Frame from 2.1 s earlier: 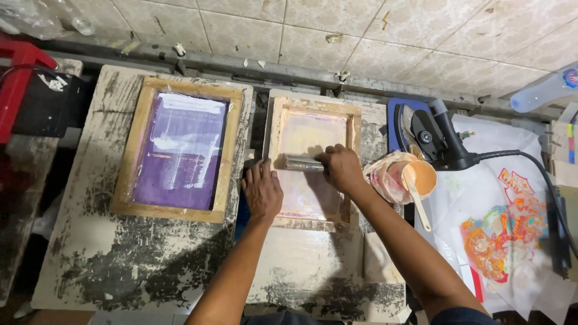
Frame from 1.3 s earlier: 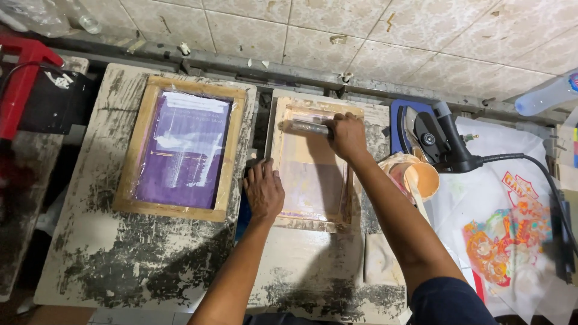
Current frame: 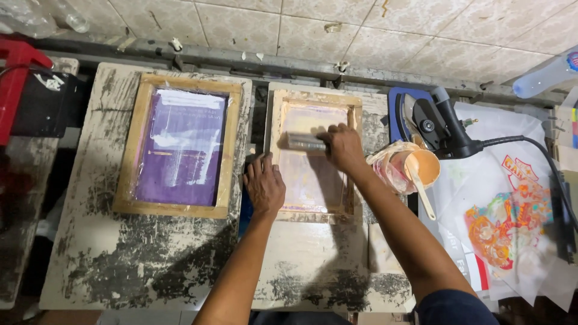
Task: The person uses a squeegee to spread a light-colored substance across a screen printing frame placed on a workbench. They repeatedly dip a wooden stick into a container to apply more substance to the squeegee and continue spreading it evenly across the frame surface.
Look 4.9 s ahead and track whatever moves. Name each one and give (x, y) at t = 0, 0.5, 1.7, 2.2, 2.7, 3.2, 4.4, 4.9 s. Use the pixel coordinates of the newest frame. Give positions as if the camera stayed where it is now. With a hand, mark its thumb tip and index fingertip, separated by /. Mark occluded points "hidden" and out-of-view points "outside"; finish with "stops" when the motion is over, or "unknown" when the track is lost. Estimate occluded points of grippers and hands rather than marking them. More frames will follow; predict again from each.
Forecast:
metal-handled squeegee: (307, 143) (304, 145) (302, 143) (304, 116) (304, 159) (309, 164) (306, 162) (305, 138)
right hand: (328, 147)/(325, 144) (320, 152)/(315, 146) (318, 149)/(315, 144) (323, 121)/(322, 118) (327, 166)/(321, 158) (331, 169)/(324, 161) (328, 169)/(321, 159) (329, 143)/(322, 136)

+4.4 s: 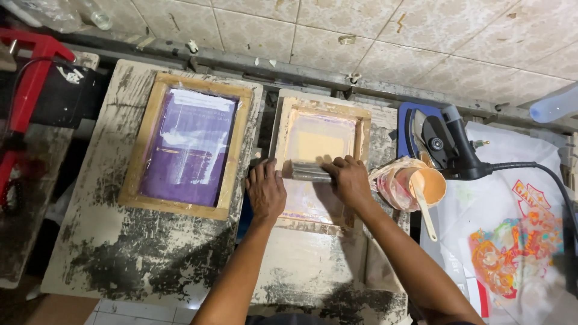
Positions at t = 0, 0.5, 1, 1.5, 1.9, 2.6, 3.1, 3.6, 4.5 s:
metal-handled squeegee: (311, 172) (311, 147) (311, 145) (314, 127) (312, 172) (315, 134) (313, 171) (312, 167) (311, 140)
right hand: (332, 180)/(325, 169) (335, 154)/(328, 146) (328, 152)/(322, 142) (334, 137)/(328, 127) (334, 180)/(327, 170) (338, 145)/(334, 133) (337, 179)/(331, 170) (333, 170)/(325, 166) (333, 150)/(328, 140)

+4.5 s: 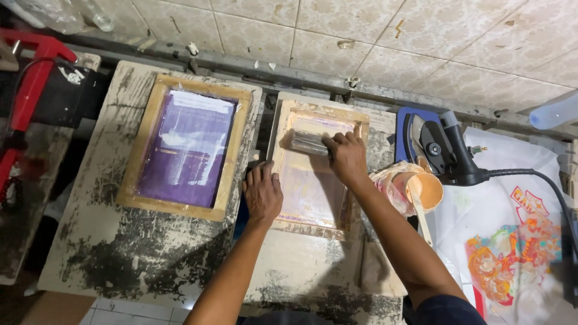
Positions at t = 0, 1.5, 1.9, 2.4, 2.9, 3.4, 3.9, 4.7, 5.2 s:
metal-handled squeegee: (309, 143) (305, 155) (313, 133) (307, 176) (310, 171) (307, 161) (305, 155) (310, 172) (309, 169)
right hand: (331, 153)/(326, 143) (321, 166)/(317, 157) (334, 142)/(329, 135) (331, 185)/(326, 177) (331, 180)/(326, 168) (327, 168)/(325, 167) (324, 165)/(321, 157) (332, 178)/(325, 174) (329, 176)/(324, 172)

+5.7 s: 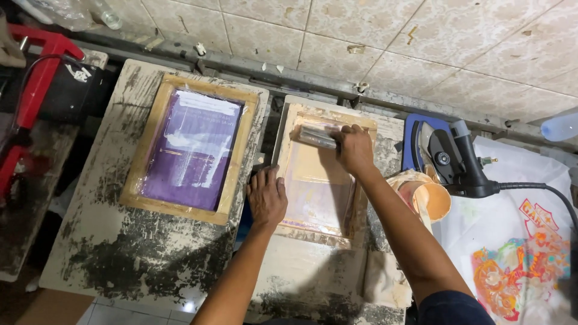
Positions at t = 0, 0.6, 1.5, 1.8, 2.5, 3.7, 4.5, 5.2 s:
metal-handled squeegee: (317, 138) (314, 155) (310, 185) (329, 172) (368, 174) (365, 163) (331, 138) (314, 168)
left hand: (280, 178)/(277, 167) (281, 179)/(278, 167) (273, 179)/(274, 170) (296, 239)/(289, 218) (289, 237)/(286, 226) (290, 230)/(288, 220) (295, 194)/(285, 177) (293, 183)/(284, 165)
right hand: (337, 147)/(333, 142) (330, 163)/(329, 158) (332, 195)/(334, 195) (341, 198)/(341, 187) (368, 185)/(369, 184) (367, 173)/(370, 171) (342, 164)/(345, 153) (331, 175)/(328, 171)

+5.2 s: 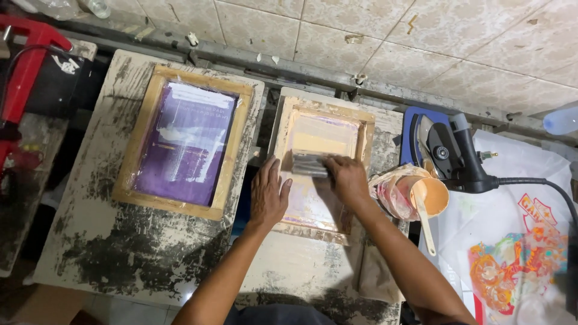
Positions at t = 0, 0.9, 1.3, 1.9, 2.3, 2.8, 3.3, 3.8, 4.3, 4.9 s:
metal-handled squeegee: (311, 163) (310, 151) (320, 130) (314, 158) (311, 175) (309, 166) (309, 163) (315, 135) (314, 145) (315, 128)
right hand: (329, 170)/(325, 166) (328, 159)/(323, 150) (337, 146)/(336, 135) (333, 175)/(334, 165) (332, 182)/(326, 171) (331, 179)/(327, 169) (329, 171)/(321, 165) (336, 149)/(336, 143) (335, 158)/(329, 144) (336, 140)/(334, 132)

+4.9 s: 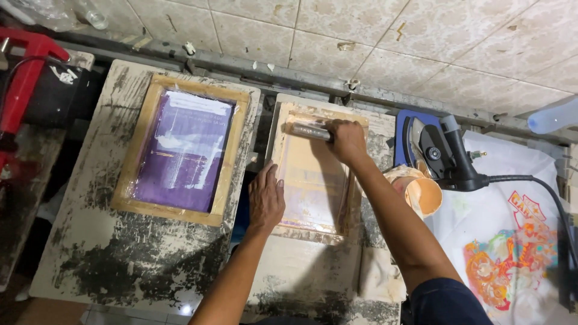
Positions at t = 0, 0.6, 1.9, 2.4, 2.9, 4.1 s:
metal-handled squeegee: (310, 132) (310, 151) (305, 151) (309, 131) (319, 178) (320, 131)
right hand: (331, 144)/(328, 135) (331, 161)/(324, 150) (322, 160)/(318, 151) (332, 145)/(329, 137) (338, 196)/(335, 185) (331, 148)/(331, 135)

